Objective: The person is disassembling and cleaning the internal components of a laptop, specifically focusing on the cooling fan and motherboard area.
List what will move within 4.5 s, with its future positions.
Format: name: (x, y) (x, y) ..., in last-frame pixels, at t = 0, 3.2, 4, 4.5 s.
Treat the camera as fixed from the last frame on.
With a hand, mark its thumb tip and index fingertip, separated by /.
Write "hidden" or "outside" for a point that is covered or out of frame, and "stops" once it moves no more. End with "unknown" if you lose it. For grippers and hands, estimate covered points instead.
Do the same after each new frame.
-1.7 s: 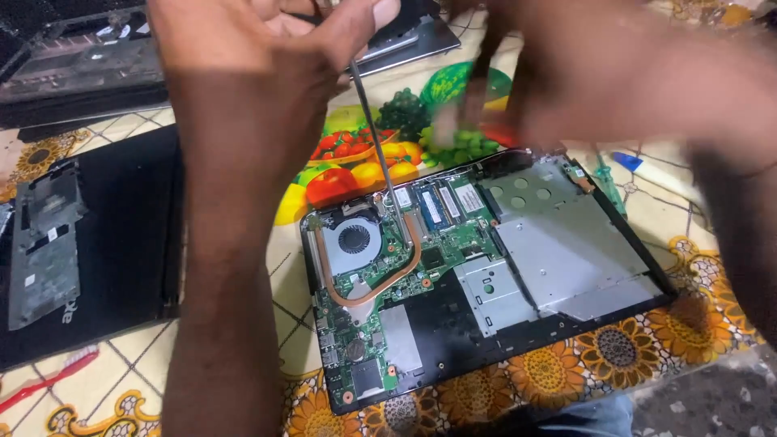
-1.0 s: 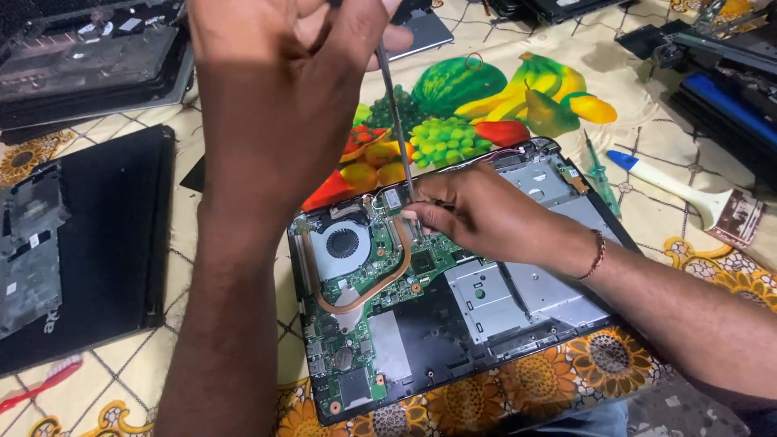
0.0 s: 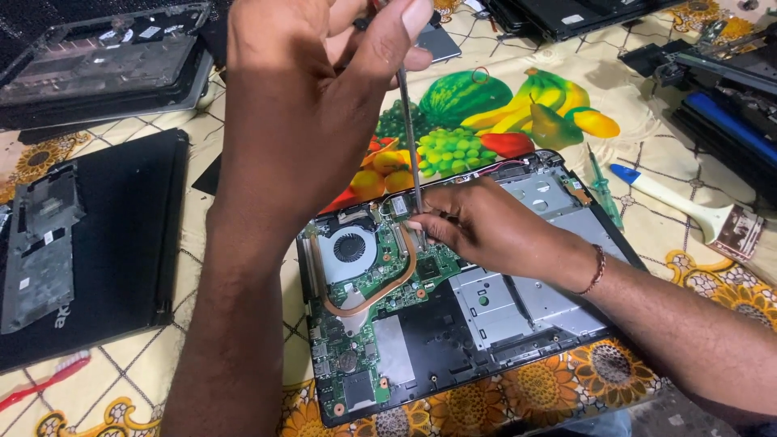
long screwdriver with red and clear handle: (407, 107) (406, 132) (423, 113) (424, 121)
left hand: (412, 4)/outside (420, 27)/(420, 46) (446, 83)/(421, 57) (450, 80)/(434, 78)
right hand: (412, 226)/(438, 238) (429, 77)/(396, 31) (412, 195)/(412, 181) (420, 188)/(413, 179)

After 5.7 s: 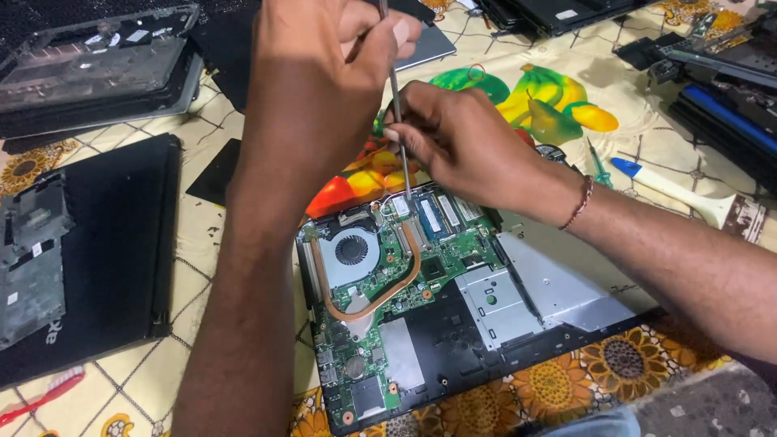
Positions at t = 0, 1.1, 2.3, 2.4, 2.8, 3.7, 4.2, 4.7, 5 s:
long screwdriver with red and clear handle: (395, 91) (368, 106) stops
left hand: (397, 28)/(372, 52) (347, 36)/(365, 49) (335, 41)/(383, 34) (335, 38)/(384, 35) (336, 42)/(384, 45) (338, 42)/(383, 28) (338, 41)/(380, 28) (332, 39)/(383, 37) (339, 39)/(384, 32)
right hand: (393, 135)/(403, 143) (361, 149)/(382, 155) (359, 148)/(397, 152) stops

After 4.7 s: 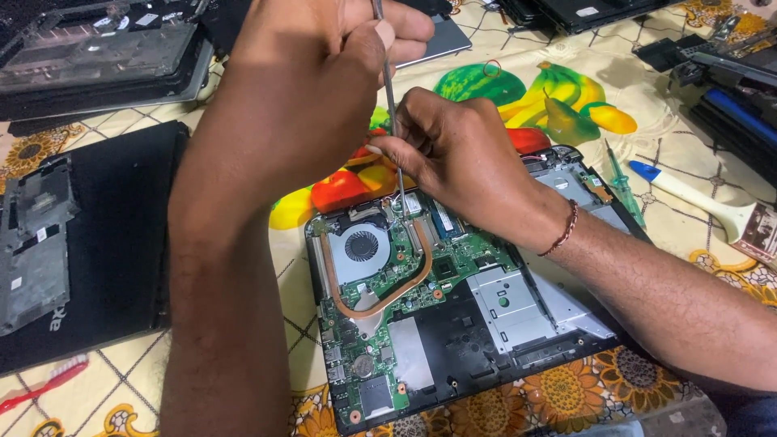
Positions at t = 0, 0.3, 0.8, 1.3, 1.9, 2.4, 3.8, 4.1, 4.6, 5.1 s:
left hand: (358, 26)/(410, 25) (364, 26)/(410, 20) (361, 27)/(412, 20) (363, 24)/(408, 30) (407, 39)/(372, 21) (403, 59)/(375, 71) (393, 73)/(367, 88) (323, 104)/(300, 88) (403, 76)/(368, 98) (403, 83)/(410, 74)
right hand: (372, 146)/(408, 148) (372, 147)/(409, 148) (372, 146)/(407, 149) (373, 148)/(408, 151) (381, 145)/(389, 145) (380, 147)/(374, 149) (378, 157)/(387, 166) (397, 159)/(374, 151) (380, 152)/(394, 167) (386, 155)/(412, 172)

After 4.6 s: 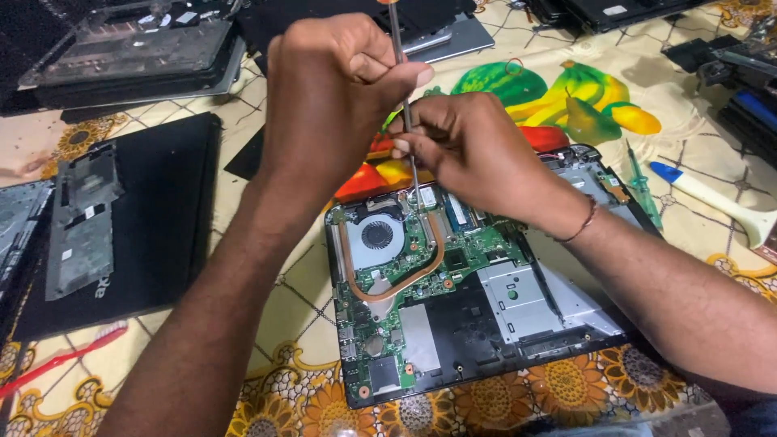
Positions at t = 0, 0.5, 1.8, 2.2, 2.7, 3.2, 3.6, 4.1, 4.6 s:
long screwdriver with red and clear handle: (406, 97) (410, 105) (430, 100) (421, 95) (415, 100) (437, 101) (402, 127) stops
left hand: (426, 71)/(392, 91) (426, 78)/(432, 69) (412, 241)/(423, 234) (415, 238)/(429, 234) (416, 241)/(429, 235) (410, 236)/(430, 233) (422, 243)/(426, 220) (425, 240)/(431, 230) (425, 240)/(432, 226)
right hand: (402, 143)/(414, 158) (407, 147)/(431, 163) (426, 145)/(396, 146) (427, 147)/(395, 149) (409, 135)/(399, 114) (432, 120)/(413, 111) (406, 164)/(422, 168) (407, 166)/(417, 173) (402, 174)/(422, 174)

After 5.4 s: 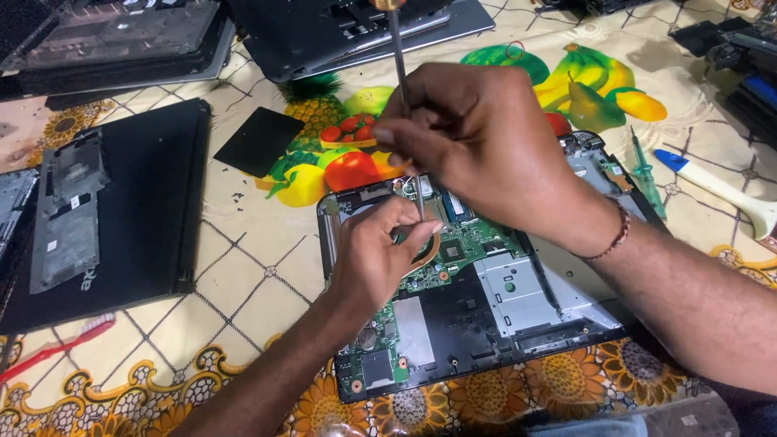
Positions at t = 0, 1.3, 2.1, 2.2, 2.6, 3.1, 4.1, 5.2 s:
long screwdriver with red and clear handle: (404, 103) (389, 118) (427, 120) (425, 114) (479, 92) (514, 104) (469, 161) (469, 161)
left hand: (437, 227)/(419, 227) (414, 239)/(416, 233) (405, 241)/(409, 235) (401, 239)/(413, 231) (416, 242)/(407, 235) (413, 270)/(410, 268) (414, 268)/(403, 265) (320, 221)/(329, 209)
right hand: (372, 138)/(386, 142) (386, 154)/(370, 145) (404, 145)/(411, 137) (414, 141)/(417, 136) (450, 101)/(427, 84) (525, 109)/(511, 115) (432, 174)/(443, 198) (443, 225)/(427, 233)

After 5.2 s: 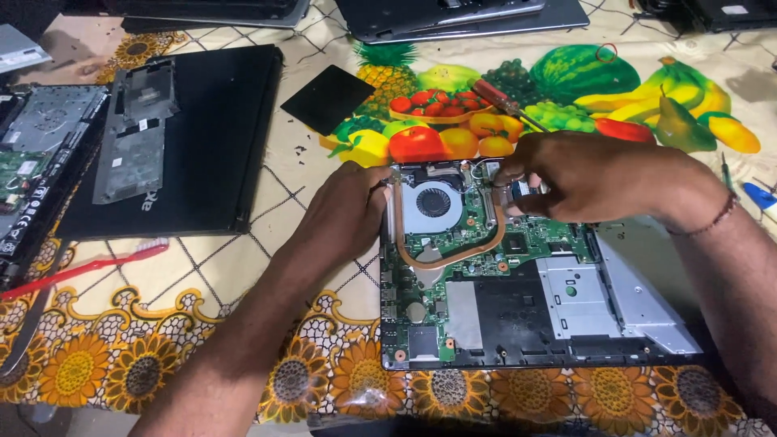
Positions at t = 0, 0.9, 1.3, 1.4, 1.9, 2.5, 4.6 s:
long screwdriver with red and clear handle: (546, 132) (546, 132) (546, 132) (546, 132) (607, 149) (485, 98) (434, 96)
left hand: (385, 187)/(392, 177) (405, 274)/(395, 154) (410, 272)/(406, 168) (408, 252)/(405, 191) (407, 156)/(406, 130) (453, 232)/(458, 217) (441, 223)/(448, 219)
right hand: (515, 214)/(493, 219) (470, 270)/(467, 265) (587, 137)/(568, 129) (671, 90)/(684, 100) (560, 134)/(593, 154) (463, 86)/(471, 114) unknown

